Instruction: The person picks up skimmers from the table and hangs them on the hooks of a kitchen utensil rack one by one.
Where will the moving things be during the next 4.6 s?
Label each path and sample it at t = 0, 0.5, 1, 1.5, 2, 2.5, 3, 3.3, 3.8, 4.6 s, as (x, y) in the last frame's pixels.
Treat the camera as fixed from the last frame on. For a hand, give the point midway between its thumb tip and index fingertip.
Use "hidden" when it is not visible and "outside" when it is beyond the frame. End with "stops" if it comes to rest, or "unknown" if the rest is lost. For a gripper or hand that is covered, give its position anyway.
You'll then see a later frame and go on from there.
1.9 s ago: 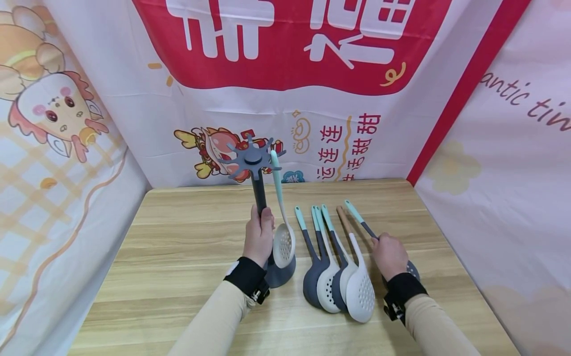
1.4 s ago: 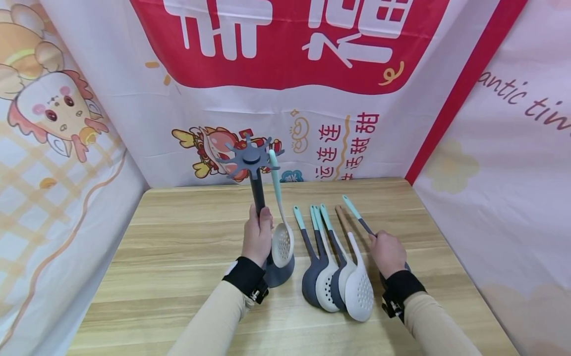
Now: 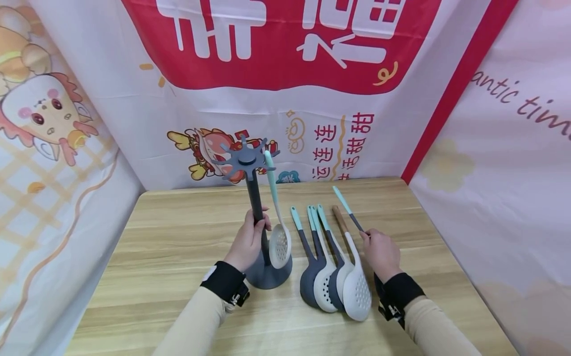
dark gray skimmer with mint handle: (364, 234) (364, 233) (363, 232) (363, 232) (360, 229) (359, 228) (356, 226) (355, 224) (352, 223) (346, 221)
right hand: (360, 234) (359, 232) (358, 231) (357, 230) (354, 228) (353, 228) (351, 227) (350, 226) (346, 225) (341, 226)

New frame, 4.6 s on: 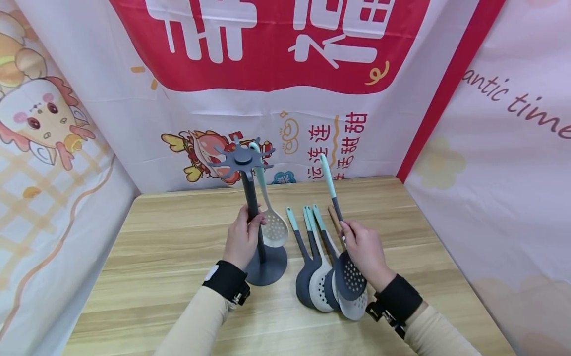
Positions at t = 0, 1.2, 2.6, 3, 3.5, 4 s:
dark gray skimmer with mint handle: (341, 221) (333, 217) (329, 210) (327, 209) (325, 208) (321, 208)
right hand: (335, 226) (328, 224) (322, 217) (320, 217) stops

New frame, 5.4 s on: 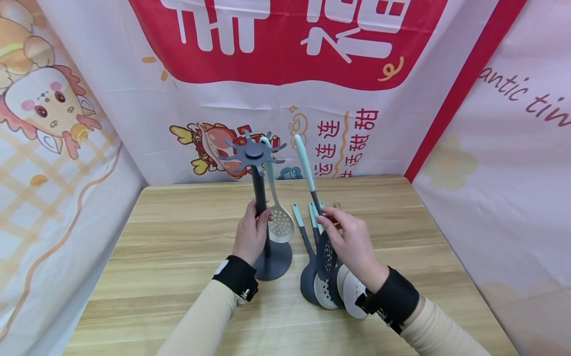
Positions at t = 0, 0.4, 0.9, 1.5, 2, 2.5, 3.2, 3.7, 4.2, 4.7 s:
dark gray skimmer with mint handle: (319, 207) (316, 206) (314, 207) (310, 207) (307, 207) (305, 209) (301, 209) (297, 210) (292, 211) (288, 210)
right hand: (314, 215) (312, 215) (310, 215) (307, 215) (304, 217) (300, 218) (297, 218) (293, 221) (288, 221) (284, 220)

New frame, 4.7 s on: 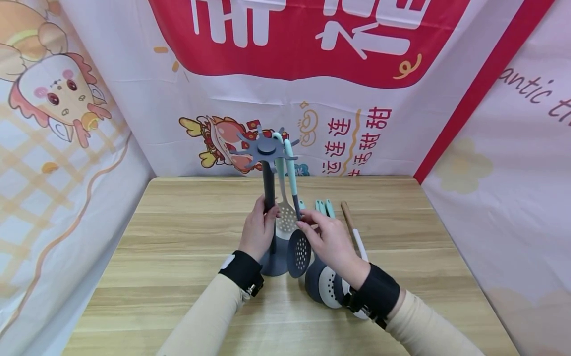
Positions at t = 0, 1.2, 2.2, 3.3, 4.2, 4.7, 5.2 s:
right hand: (293, 218) (293, 217) (320, 222) (345, 234) (354, 236) (353, 240) (350, 242)

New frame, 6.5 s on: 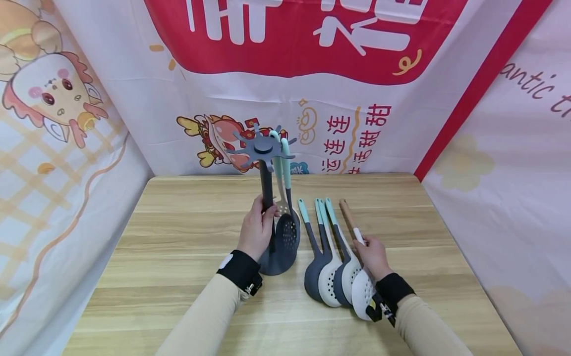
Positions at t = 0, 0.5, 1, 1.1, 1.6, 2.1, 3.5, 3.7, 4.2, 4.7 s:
white skimmer with wooden handle: (366, 253) (362, 246) (353, 237) (352, 236) (348, 233) (346, 230) (340, 221) (339, 220) (337, 220) (333, 221)
right hand: (352, 239) (347, 231) (338, 224) (337, 222) (334, 221) (333, 219) (329, 215) (328, 215) (326, 217) (323, 217)

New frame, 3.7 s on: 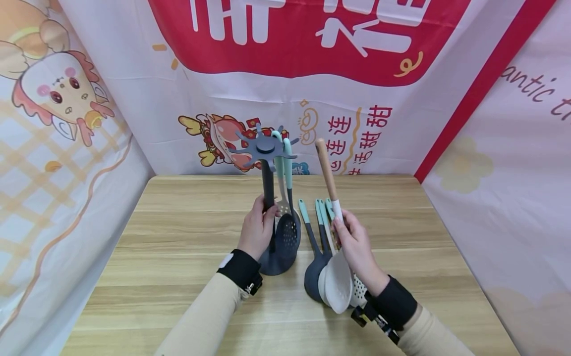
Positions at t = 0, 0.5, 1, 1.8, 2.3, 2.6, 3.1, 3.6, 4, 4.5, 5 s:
white skimmer with wooden handle: (340, 221) (338, 220) (334, 221) (332, 224) (331, 227) (330, 228) (329, 230) (328, 230) stops
right hand: (328, 215) (327, 217) (324, 217) (321, 220) (320, 223) (320, 225) (319, 226) (318, 228) (318, 229) stops

